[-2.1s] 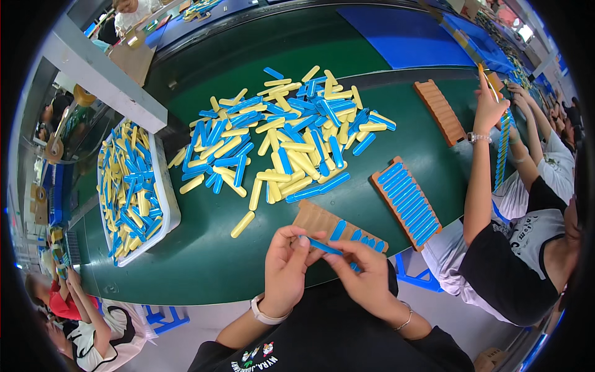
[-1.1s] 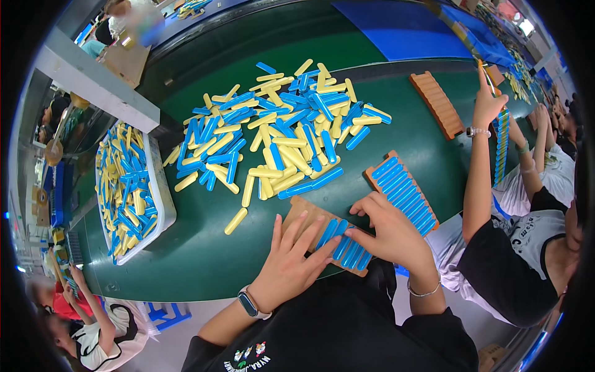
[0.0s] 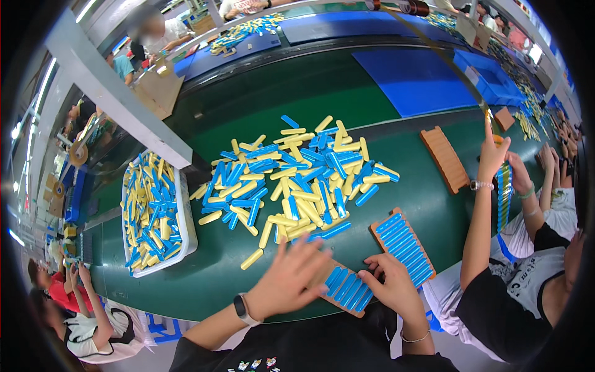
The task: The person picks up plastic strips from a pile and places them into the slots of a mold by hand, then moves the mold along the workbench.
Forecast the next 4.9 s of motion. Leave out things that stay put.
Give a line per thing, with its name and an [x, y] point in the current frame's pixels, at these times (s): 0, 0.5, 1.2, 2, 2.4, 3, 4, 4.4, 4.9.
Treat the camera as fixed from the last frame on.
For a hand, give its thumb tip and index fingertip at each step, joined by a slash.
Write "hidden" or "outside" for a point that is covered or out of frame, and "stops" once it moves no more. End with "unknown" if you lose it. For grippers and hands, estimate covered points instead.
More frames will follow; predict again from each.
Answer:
bunch of blue and yellow plastic strips: [288, 225] [295, 205] [299, 174] [275, 188] [285, 186] [278, 235] [257, 279] [275, 263] [270, 266]
blue and yellow plastic strip: hidden hidden hidden hidden hidden hidden hidden [295, 267] [318, 275]
left hand: [325, 297]/[332, 258] [296, 226]/[269, 196] [299, 173]/[305, 169] [263, 169]/[278, 173] [283, 174]/[299, 177] [285, 207]/[294, 213] [260, 266]/[276, 272] [295, 277]/[292, 271] [288, 276]/[287, 274]
right hand: [362, 274]/[369, 263] [398, 216]/[406, 211] [304, 193]/[311, 170] [272, 215]/[281, 174] [272, 218]/[284, 174] [309, 156]/[300, 152] [334, 265]/[343, 256] [307, 267]/[311, 253] [321, 267]/[325, 254]

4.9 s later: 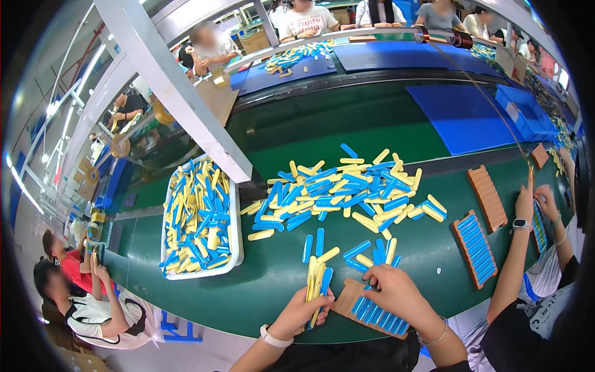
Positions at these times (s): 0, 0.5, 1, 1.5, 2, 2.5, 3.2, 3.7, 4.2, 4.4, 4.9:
bunch of blue and yellow plastic strips: [316, 288] [328, 301] [306, 296] [306, 302] [313, 306] [305, 304] [305, 300] [301, 301] stops
blue and yellow plastic strip: [360, 301] [354, 312] stops
blue and yellow plastic strip: hidden [342, 292] [346, 287] [348, 309] [345, 315] stops
blue and yellow plastic strip: hidden hidden [317, 286] [327, 298] [341, 305] [338, 318] stops
left hand: [331, 299]/[330, 297] [345, 306]/[343, 306] [321, 294]/[324, 297] [324, 304]/[320, 306] [331, 309]/[327, 311] [321, 305]/[317, 308] [322, 303]/[317, 306] [318, 304]/[316, 305] [317, 303]/[314, 304] stops
right hand: [363, 293]/[369, 281] [347, 287]/[346, 283] [356, 274]/[357, 271] [350, 298]/[355, 290] [340, 297]/[340, 289] [352, 303]/[351, 286] [360, 311]/[354, 293] [377, 329]/[370, 288] [379, 332]/[382, 308] [380, 330]/[383, 301] [392, 324]/[400, 284]

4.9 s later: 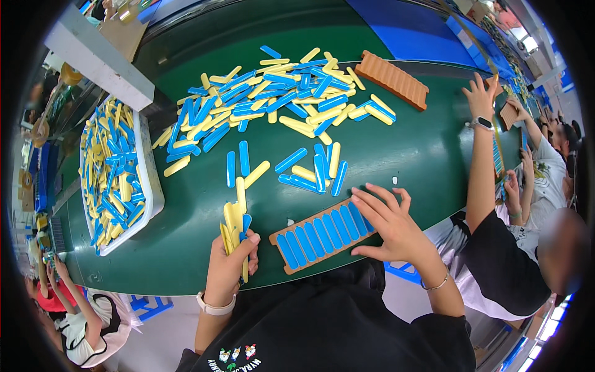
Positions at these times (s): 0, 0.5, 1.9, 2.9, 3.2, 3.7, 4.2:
orange slotted mold: [324, 235] [364, 211] [418, 172] stops
orange slotted mold: [391, 80] [391, 80] [397, 85] [337, 223] stops
bunch of blue and yellow plastic strips: [236, 235] [240, 220] [269, 202] [312, 231] [302, 218] [295, 201] [300, 204]
blue and yellow plastic strip: hidden hidden hidden hidden [317, 204] [335, 192] [325, 217]
left hand: [256, 237]/[253, 239] [259, 222]/[256, 224] [289, 206]/[288, 211] [332, 240]/[332, 241] [319, 219]/[320, 227] [312, 200]/[319, 203] [320, 215]/[314, 218]
right hand: [355, 250]/[355, 201] [390, 239]/[406, 187] [406, 110]/[423, 87] [338, 207]/[331, 192] [328, 205]/[320, 192] [356, 189]/[353, 182] [339, 204]/[332, 195]

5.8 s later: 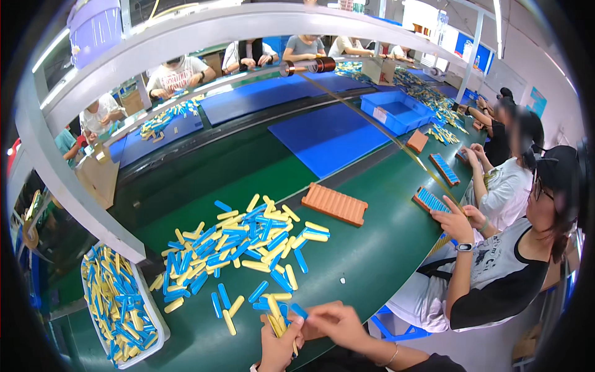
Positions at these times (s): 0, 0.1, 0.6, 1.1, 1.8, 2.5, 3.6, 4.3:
bunch of blue and yellow plastic strips: [281, 324] [271, 324] [261, 328] [281, 331] [283, 331] [266, 324] [279, 332] [281, 334]
blue and yellow plastic strip: [299, 312] [319, 289] [330, 314] [326, 321] [323, 325] [319, 330] stops
blue and yellow plastic strip: hidden hidden hidden [284, 318] [302, 320] [329, 310] [324, 306] [323, 315]
blue and yellow plastic strip: hidden hidden hidden hidden hidden [291, 326] hidden [322, 315]
left hand: [301, 319]/[299, 324] [285, 319]/[289, 322] [275, 324]/[280, 328] [298, 328]/[298, 333] [304, 327]/[304, 335] [284, 318]/[283, 327] [297, 329]/[297, 337] [299, 332]/[298, 341]
right hand: [314, 318]/[310, 312] [331, 294]/[327, 290] [330, 304]/[326, 298] [328, 310]/[324, 300] [313, 319]/[307, 312] [342, 327]/[339, 321] [326, 334]/[323, 322] [329, 338]/[328, 320]

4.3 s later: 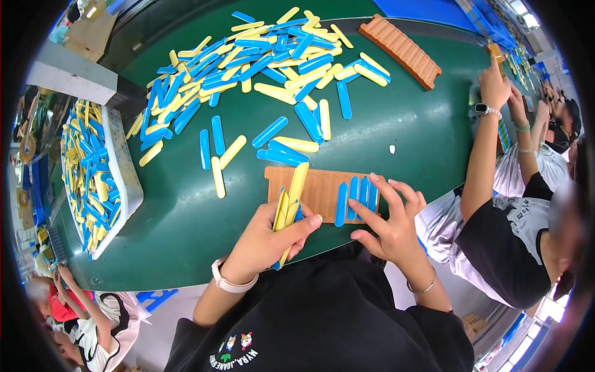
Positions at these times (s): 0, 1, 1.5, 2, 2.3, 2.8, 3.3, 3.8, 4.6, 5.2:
bunch of blue and yellow plastic strips: [289, 214] [274, 224] [248, 221] [234, 212] [231, 214] [238, 218] [255, 209] [262, 199] [272, 238] [267, 235]
blue and yellow plastic strip: hidden [337, 203] [334, 181] [293, 182] [289, 179] [290, 194] [285, 194] stops
blue and yellow plastic strip: hidden hidden [286, 202] [265, 191] [262, 192] [269, 197] [277, 185] [274, 192] stops
left hand: [317, 218]/[311, 230] [310, 220]/[310, 217] [281, 215]/[278, 219] [257, 202]/[250, 214] [255, 201]/[247, 217] [262, 207]/[255, 222] [270, 200]/[257, 213] [275, 199]/[260, 205] [303, 247]/[292, 244] [292, 225]/[294, 225]
right hand: [349, 233]/[356, 205] [346, 190]/[343, 184] [341, 174]/[341, 164] [288, 176]/[287, 163] [293, 169]/[296, 158] [292, 186]/[297, 159] [282, 181]/[279, 161] [351, 202]/[352, 171] [307, 216]/[303, 192] [313, 205]/[308, 201]

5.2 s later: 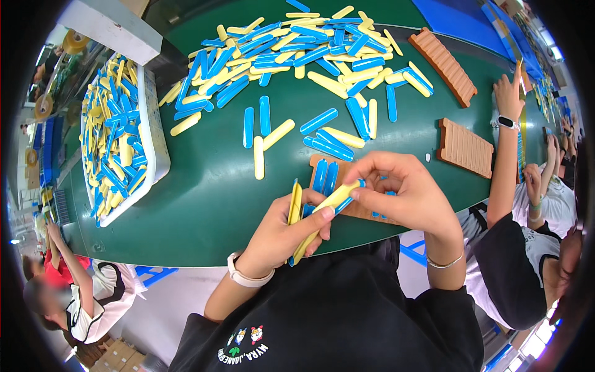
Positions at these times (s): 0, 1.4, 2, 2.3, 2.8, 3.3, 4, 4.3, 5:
bunch of blue and yellow plastic strips: [305, 221] [284, 221] [299, 230] [293, 216] [299, 217] [297, 231] [304, 232] [283, 220] [309, 230]
blue and yellow plastic strip: [338, 197] [361, 181] [354, 187] stops
blue and yellow plastic strip: hidden hidden [314, 228] [317, 219] [334, 217] [368, 210] [362, 221] [383, 191] [383, 198]
blue and yellow plastic strip: hidden hidden hidden hidden hidden hidden [341, 227] [321, 214] [345, 228]
left hand: [333, 214]/[332, 215] [303, 203]/[311, 193] [320, 216]/[319, 201] [316, 209]/[312, 207] [330, 231]/[329, 217] [324, 244]/[323, 230] [334, 245]/[323, 241] [315, 228]/[305, 228] [338, 245]/[324, 239]
right hand: [357, 197]/[352, 193] [363, 209]/[367, 190] [365, 214]/[369, 191] [328, 217]/[335, 205] [358, 209]/[357, 204] [377, 208]/[376, 196] [359, 223]/[356, 215] [386, 201]/[384, 194] [361, 233]/[368, 202]

